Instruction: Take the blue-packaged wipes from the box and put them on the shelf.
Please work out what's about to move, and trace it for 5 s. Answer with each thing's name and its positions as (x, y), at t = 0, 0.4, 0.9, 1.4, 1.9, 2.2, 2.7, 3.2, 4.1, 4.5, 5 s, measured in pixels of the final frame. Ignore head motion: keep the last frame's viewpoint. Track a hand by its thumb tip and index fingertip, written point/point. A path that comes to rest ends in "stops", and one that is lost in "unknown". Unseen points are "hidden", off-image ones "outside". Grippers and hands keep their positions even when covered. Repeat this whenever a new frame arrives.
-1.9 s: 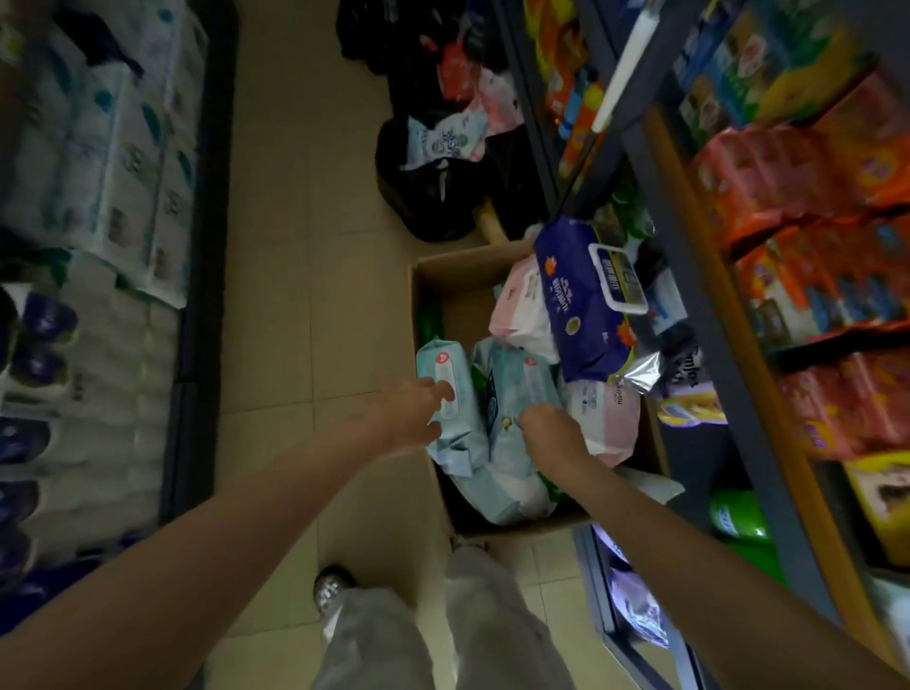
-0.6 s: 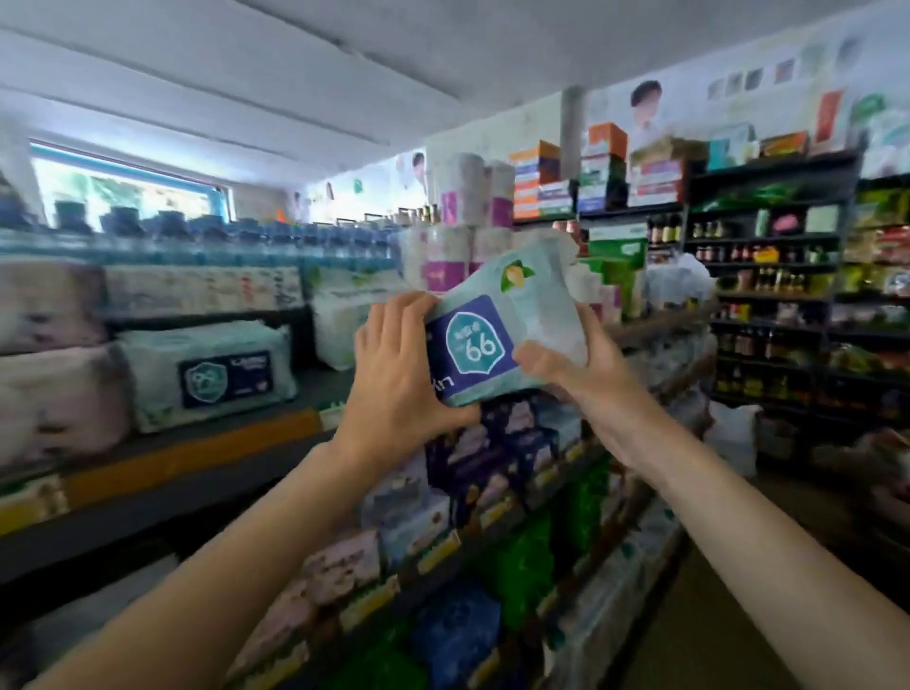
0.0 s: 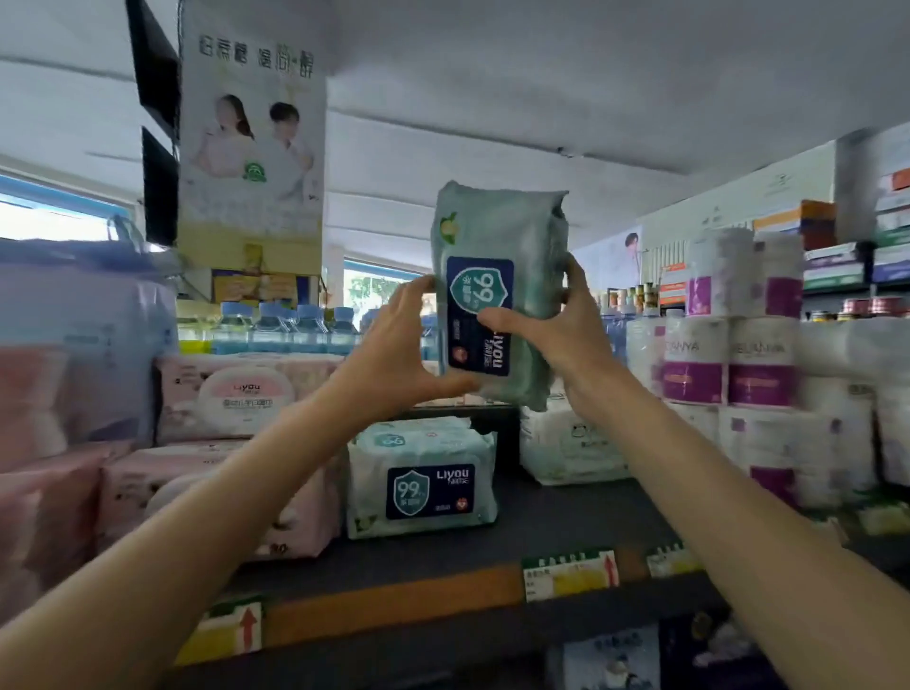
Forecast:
light blue Liyou 99 wipes pack: (498, 293) (440, 360) (419, 387) (424, 384) (426, 386) (394, 414) stops
left hand: (482, 375)/(443, 282) (377, 374)/(404, 323) (364, 394)/(379, 353) (376, 386)/(392, 337) (397, 406)/(399, 368) (528, 466)/(536, 433) unknown
right hand: (476, 312)/(533, 250) (426, 382)/(399, 312) (421, 407)/(401, 350) (429, 376)/(419, 351) (455, 404)/(451, 335) (559, 486)/(558, 392) unknown

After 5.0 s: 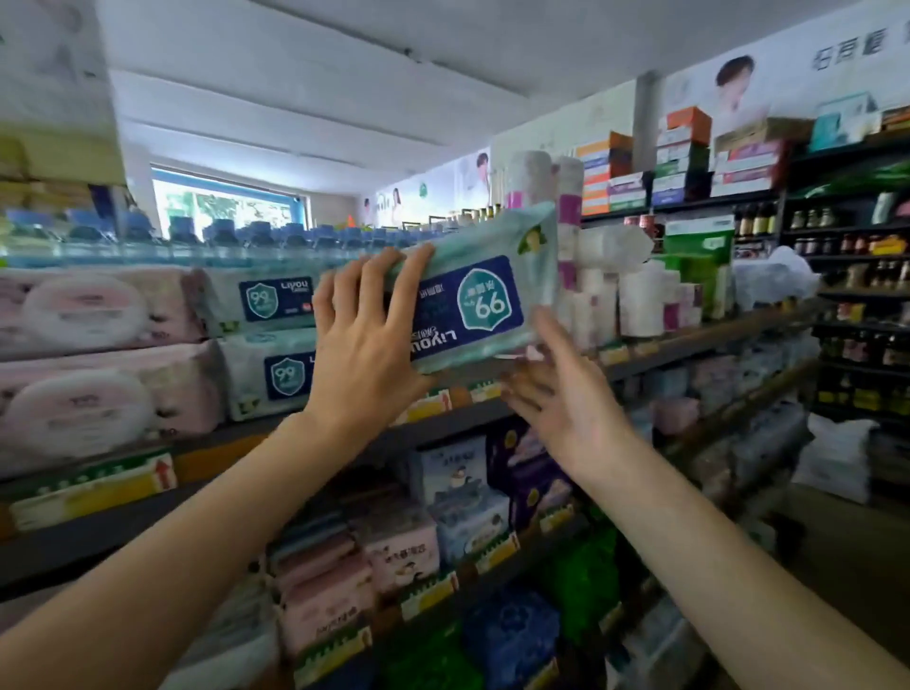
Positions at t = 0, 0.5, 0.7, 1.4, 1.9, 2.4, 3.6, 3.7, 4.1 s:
light blue Liyou 99 wipes pack: (458, 296) (366, 203) (366, 194) (294, 291) (285, 294) hidden hidden hidden hidden
left hand: (470, 349)/(415, 249) (359, 263)/(366, 192) (334, 269)/(311, 198) (244, 342)/(231, 296) (314, 340)/(306, 300) outside/(777, 668) unknown
right hand: (525, 307)/(512, 316) (388, 171)/(346, 196) (347, 176)/(369, 196) (279, 335)/(247, 252) (385, 327)/(370, 263) outside unknown

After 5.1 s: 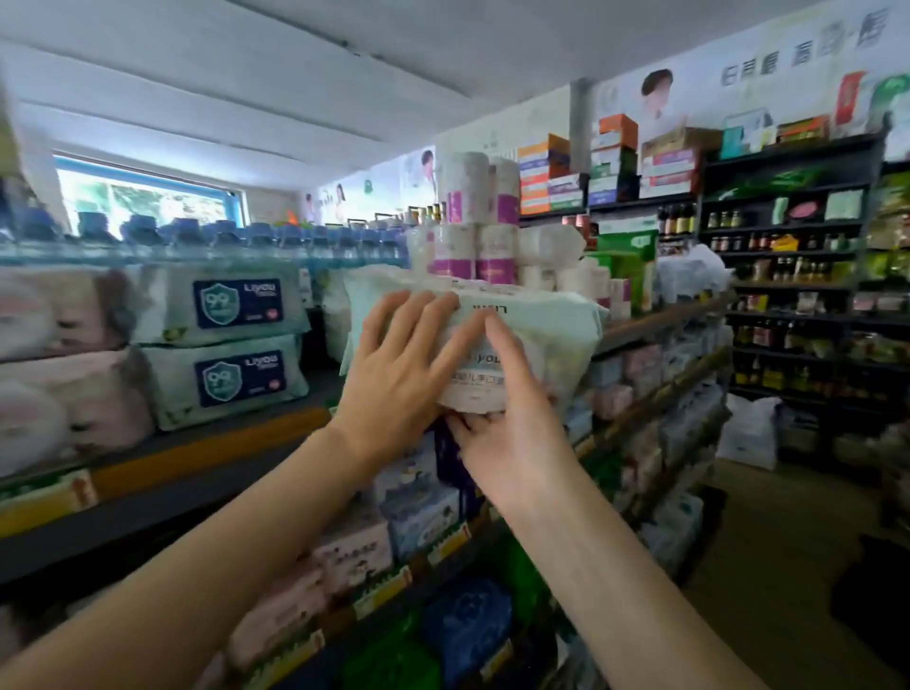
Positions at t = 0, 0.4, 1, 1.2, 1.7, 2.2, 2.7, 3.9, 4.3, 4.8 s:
pale blue-green wipes pack with white oval lid: (476, 341) (351, 243) (270, 345) (282, 371) (272, 375) (259, 374) (229, 376) (259, 375) (231, 391) (231, 391)
left hand: (456, 367)/(469, 302) (245, 289)/(219, 226) (197, 375)/(178, 292) (236, 370)/(223, 340) (221, 377)/(199, 351) (206, 403)/(187, 347) (258, 366)/(248, 306) (220, 365)/(192, 345) (373, 390)/(383, 374) outside
right hand: (478, 326)/(467, 338) (324, 254)/(391, 216) (252, 393)/(224, 312) (251, 401)/(223, 345) (286, 333)/(293, 337) (304, 332)/(331, 349) (316, 316)/(309, 309) (283, 372)/(245, 341) (443, 381)/(433, 378) outside

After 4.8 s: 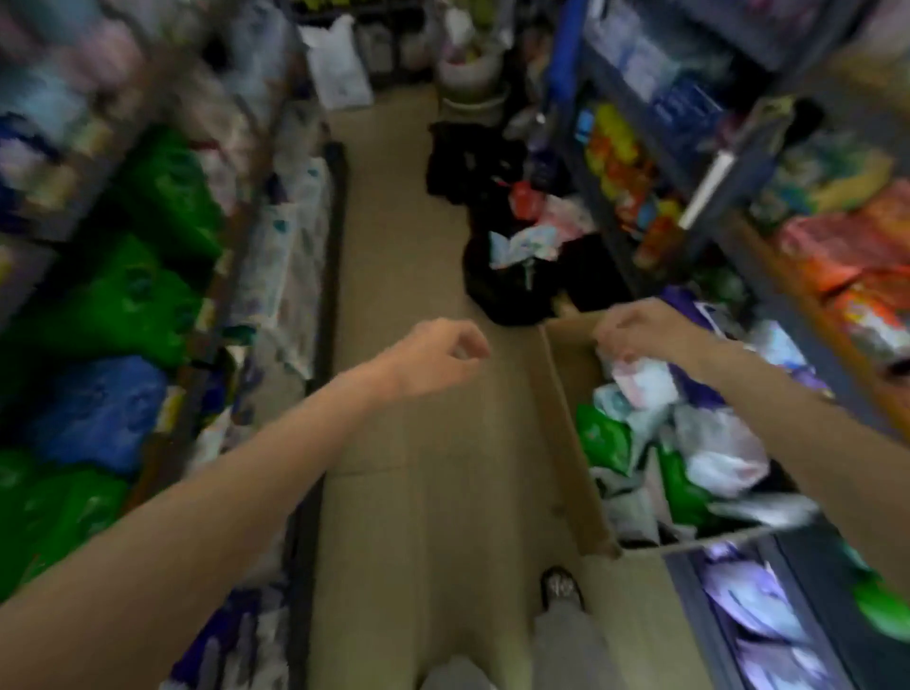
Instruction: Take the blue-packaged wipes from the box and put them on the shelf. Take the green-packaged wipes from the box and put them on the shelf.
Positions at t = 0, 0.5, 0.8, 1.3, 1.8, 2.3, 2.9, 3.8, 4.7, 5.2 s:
pink Liyou wipes pack: (721, 448) (734, 433) (733, 433) (750, 417) (647, 290) hidden hidden hidden hidden hidden
left hand: (473, 361)/(483, 353) (644, 407)/(645, 410) (653, 398)/(653, 405) (674, 421)/(670, 390) (586, 371)/(562, 243) unknown
right hand: (610, 348)/(604, 352) (742, 468)/(748, 448) (727, 476)/(724, 449) (739, 411)/(751, 412) (577, 249)/(614, 234) unknown

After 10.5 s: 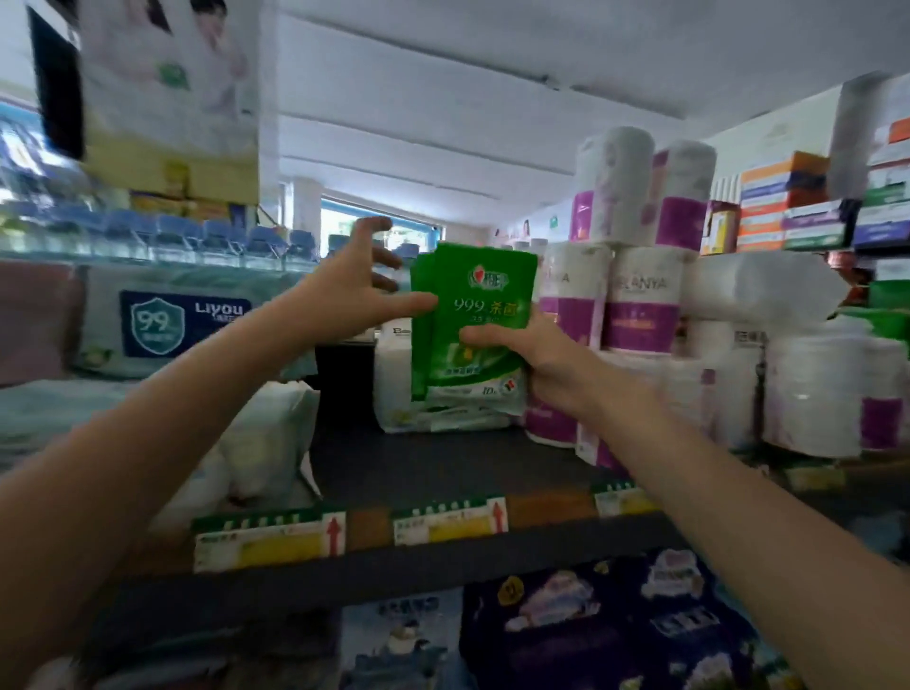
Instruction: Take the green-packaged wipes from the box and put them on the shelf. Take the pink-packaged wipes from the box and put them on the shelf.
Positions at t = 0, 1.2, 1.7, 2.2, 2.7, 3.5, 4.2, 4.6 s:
pink Liyou wipes pack: hidden hidden hidden hidden hidden hidden (479, 641) (240, 269)
small green wipes packets: (476, 324) (351, 396) hidden hidden hidden hidden hidden hidden
left hand: (437, 306)/(404, 226) (359, 346)/(360, 336) outside unknown
right hand: (455, 343)/(450, 307) (415, 356)/(411, 326) unknown

